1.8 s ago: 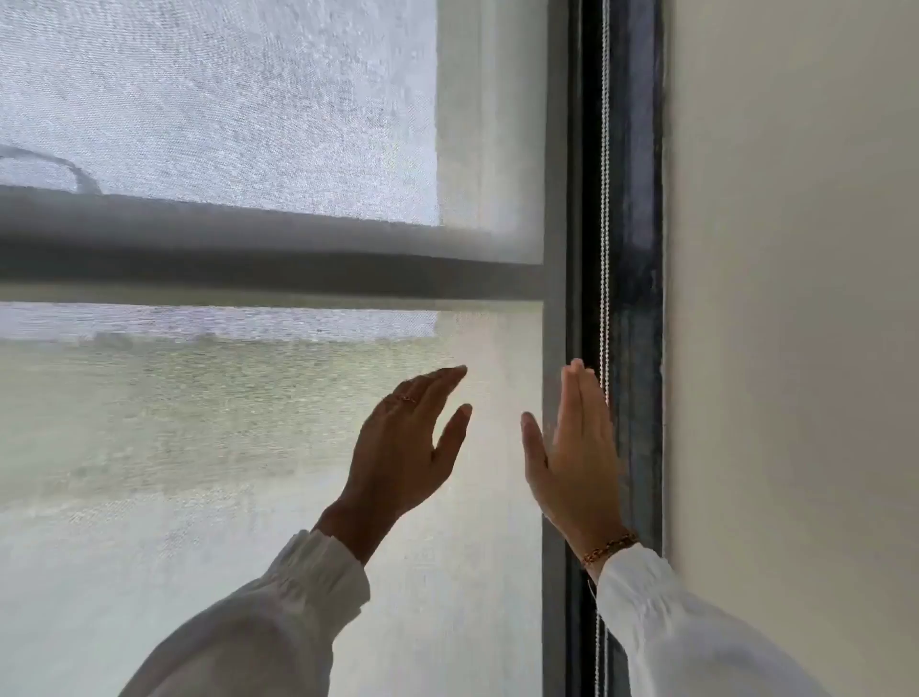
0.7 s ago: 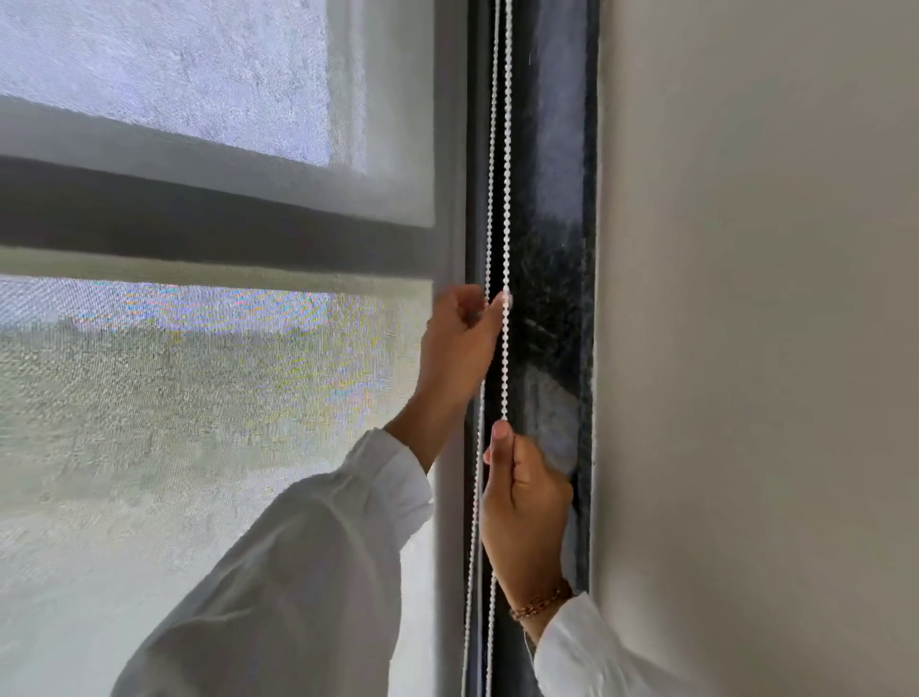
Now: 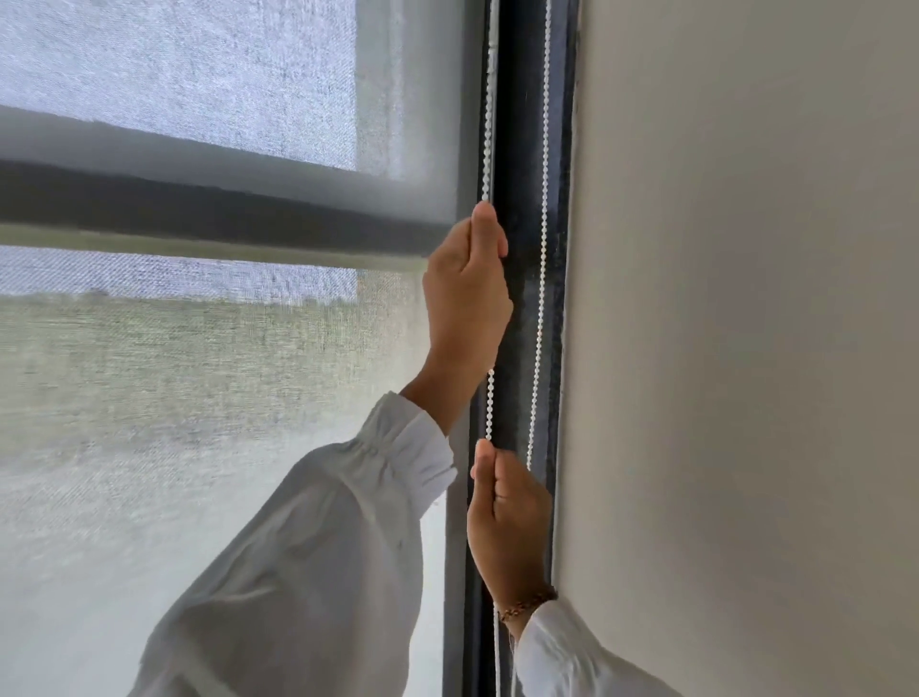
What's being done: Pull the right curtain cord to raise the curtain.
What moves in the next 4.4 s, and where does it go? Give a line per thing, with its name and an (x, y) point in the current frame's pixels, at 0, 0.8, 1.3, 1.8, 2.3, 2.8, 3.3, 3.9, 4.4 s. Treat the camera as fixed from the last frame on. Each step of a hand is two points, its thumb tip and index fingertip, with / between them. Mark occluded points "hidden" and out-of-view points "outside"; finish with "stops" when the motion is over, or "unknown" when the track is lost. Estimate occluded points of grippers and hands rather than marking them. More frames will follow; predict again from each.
white beaded curtain cord: (490, 381) (571, 465) (524, 401) hidden hidden (430, 299) (398, 425) (514, 414) (568, 252)
grey roller blind: (230, 345) outside hidden hidden hidden hidden hidden hidden outside
left hand: (482, 208)/(507, 257) (581, 617)/outside (219, 212)/(446, 284) unknown
right hand: (483, 448)/(473, 482) (595, 99)/(514, 143) (641, 151)/(528, 170) unknown

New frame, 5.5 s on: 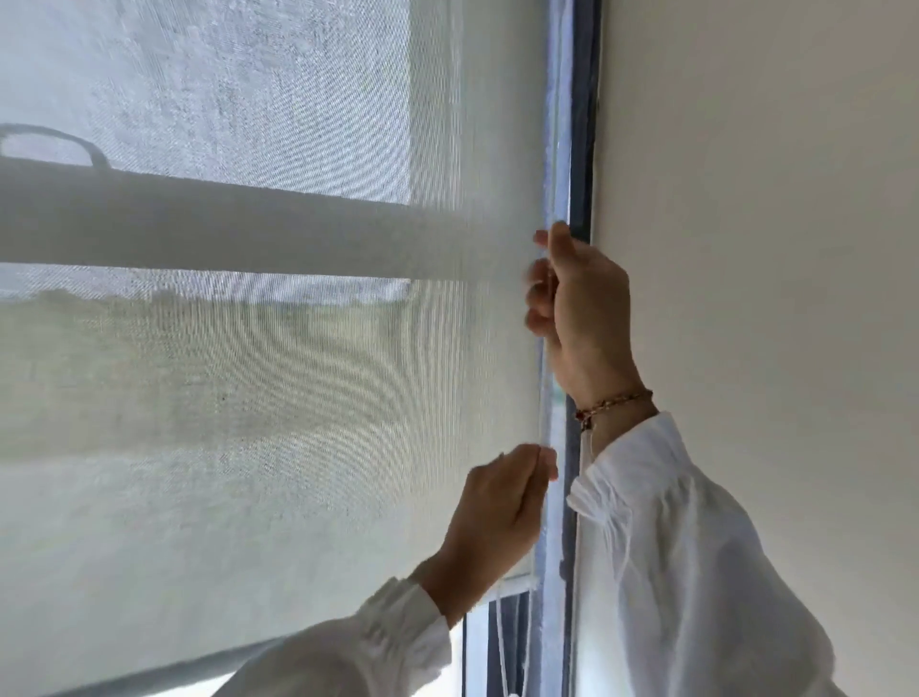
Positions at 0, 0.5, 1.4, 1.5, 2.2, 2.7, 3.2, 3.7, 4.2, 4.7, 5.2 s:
white beaded curtain cord: (550, 374) (533, 346) (535, 384) (546, 404) (544, 374) (568, 308) (583, 359) (619, 333) (586, 313) (542, 297) (530, 307)
grey roller blind: (266, 323) (293, 324) (295, 285) (289, 283) (303, 234) (306, 197) (318, 165) (335, 111) (321, 122) (295, 112) (288, 108)
left hand: (550, 452)/(555, 475) (474, 316)/(506, 324) (538, 458)/(537, 515) (546, 466)/(558, 531) (537, 223)/(561, 266) (558, 328)/(568, 374) (550, 380)/(564, 440) (588, 217)/(631, 234) (570, 237)/(586, 287) (540, 323)/(542, 367) (527, 332)/(542, 372)
right hand: (558, 225)/(530, 241) (534, 352)/(510, 375) (568, 267)/(530, 277) (562, 253)/(529, 280) (529, 418)/(511, 470) (625, 283)/(570, 283) (614, 229)/(584, 257) (608, 385)/(574, 413) (648, 346)/(580, 343) (558, 203)/(540, 195) (532, 228)/(515, 220)

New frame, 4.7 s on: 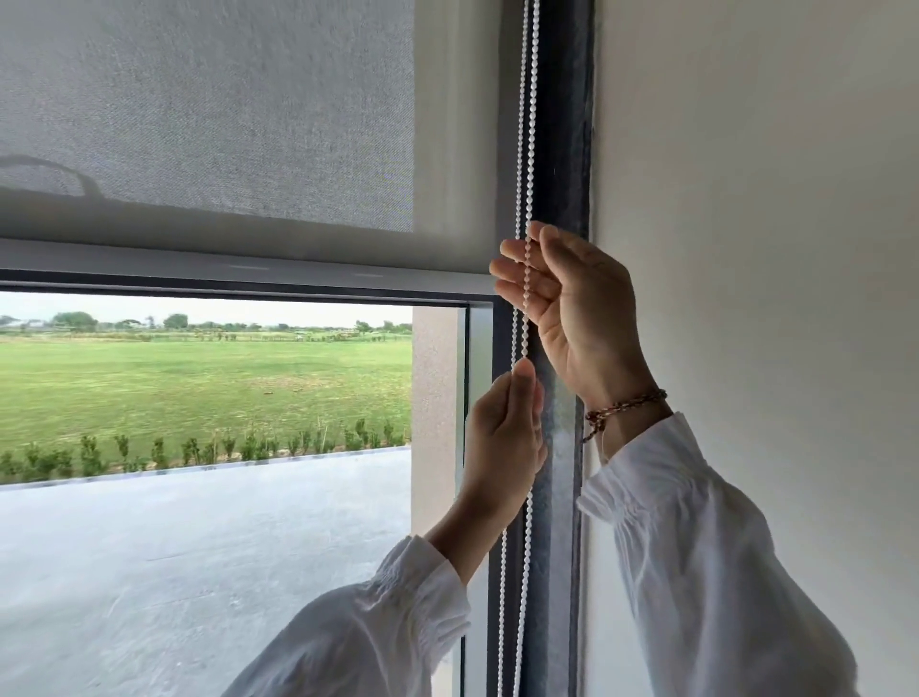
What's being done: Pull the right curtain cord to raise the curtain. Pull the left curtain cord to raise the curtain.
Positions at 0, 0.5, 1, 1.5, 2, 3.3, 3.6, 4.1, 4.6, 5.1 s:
white beaded curtain cord: (523, 338) (513, 347) (473, 316) hidden hidden hidden hidden hidden hidden hidden
left hand: (525, 363)/(527, 412) (514, 371)/(529, 416) (258, 432)/(274, 425) unknown
right hand: (543, 236)/(522, 227) (517, 261)/(499, 252) (299, 350)/(325, 323) outside unknown

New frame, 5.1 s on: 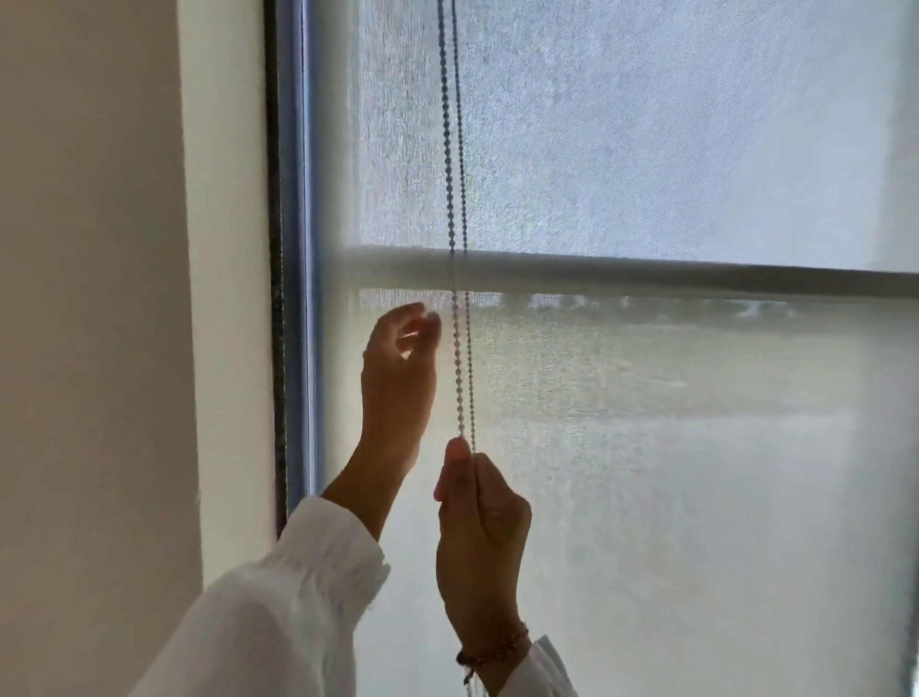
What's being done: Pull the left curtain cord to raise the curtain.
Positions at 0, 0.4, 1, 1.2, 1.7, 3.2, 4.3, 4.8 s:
white beaded curtain cord: (462, 359) (506, 365) (266, 395) (246, 397) (286, 383) (252, 309) (208, 341) (207, 342)
grey roller blind: (617, 345) (598, 351) (460, 398) (443, 390) (450, 373) (422, 326) (404, 308) (412, 303)
left hand: (438, 311)/(432, 304) (446, 336)/(458, 355) (257, 424)/(277, 484) (234, 499)/(250, 560) (185, 377)/(308, 384) (239, 389)/(319, 394) (204, 397)/(181, 495) (162, 346)/(232, 348)
right hand: (454, 448)/(437, 509) (501, 433)/(475, 501) (339, 337)/(347, 307) (253, 260)/(238, 247) (272, 288)/(216, 314) (232, 299)/(181, 293) (222, 243)/(236, 212) (199, 294)/(95, 294)

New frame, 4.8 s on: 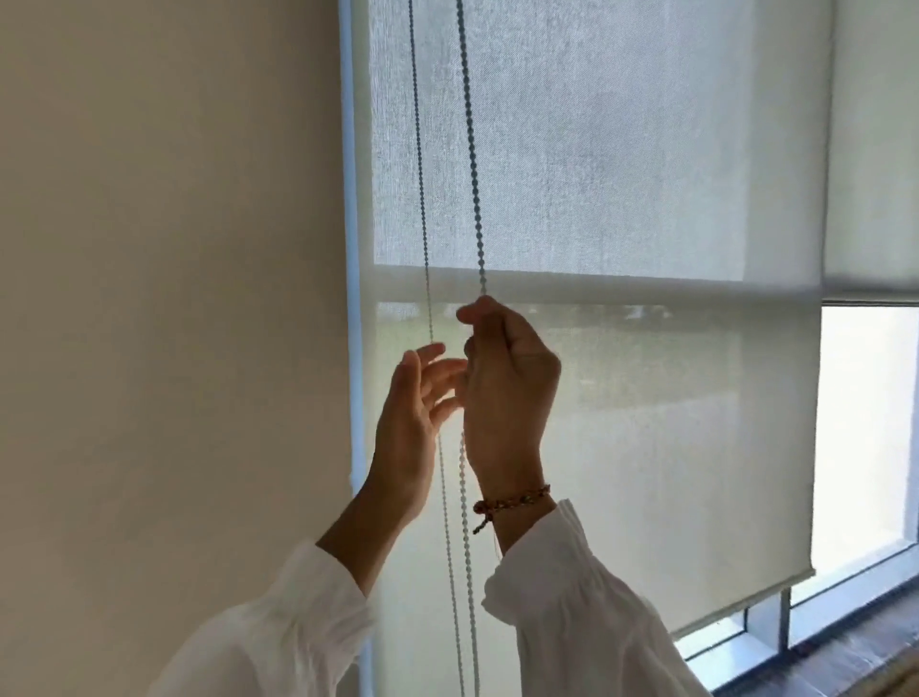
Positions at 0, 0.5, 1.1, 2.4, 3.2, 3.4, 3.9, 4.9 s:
white beaded curtain cord: (474, 345) (453, 360) (448, 382) (427, 368) (439, 383) (421, 393) (422, 393) (422, 403)
grey roller blind: (592, 316) (610, 319) (613, 316) (588, 296) (569, 289) (565, 284) (563, 275) (569, 260)
left hand: (415, 351)/(462, 350) (437, 255)/(471, 272) (461, 459)/(480, 500) (432, 394)/(457, 427) (385, 267)/(430, 273) (405, 277)/(431, 315) (426, 438)/(428, 489) (395, 275)/(421, 317)
right hand: (478, 314)/(455, 316) (458, 414)/(433, 428) (454, 275)/(433, 276) (481, 337)/(449, 344) (437, 426)/(418, 453) (418, 458)/(395, 483) (458, 346)/(432, 342) (429, 431)/(401, 457)

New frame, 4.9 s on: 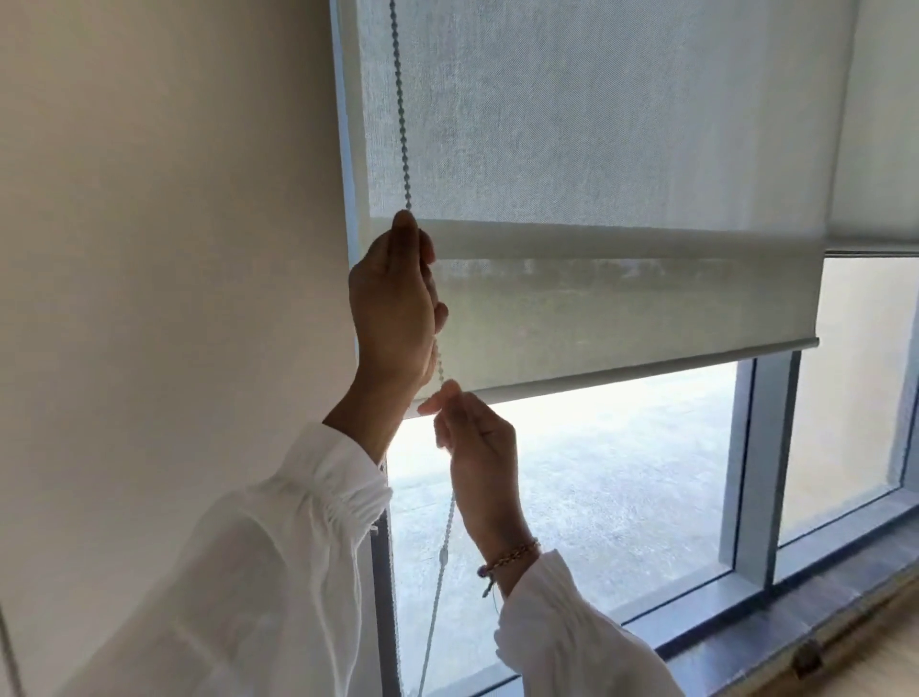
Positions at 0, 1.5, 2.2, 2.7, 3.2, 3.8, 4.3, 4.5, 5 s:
white beaded curtain cord: (437, 352) (466, 333) (431, 300) (446, 309) (458, 301) (472, 266) (440, 309) (423, 301) (429, 320)
grey roller blind: (596, 191) (633, 100) (605, 79) (597, 79) (587, 86) (591, 85) (591, 86) (588, 86) (593, 75)
left hand: (404, 214)/(435, 259) (436, 174)/(487, 186) (445, 344)/(449, 396) (448, 380)/(446, 431) (395, 318)/(439, 328) (442, 153)/(480, 161) (444, 265)/(461, 291) (422, 262)/(435, 307) (434, 374)/(442, 430)
right hand: (444, 381)/(416, 408) (464, 362)/(438, 387) (469, 212)/(449, 207) (434, 230)/(409, 215) (457, 274)/(433, 267) (473, 273)/(444, 271) (448, 358)/(429, 376) (497, 317)/(475, 303) (421, 190)/(400, 187)

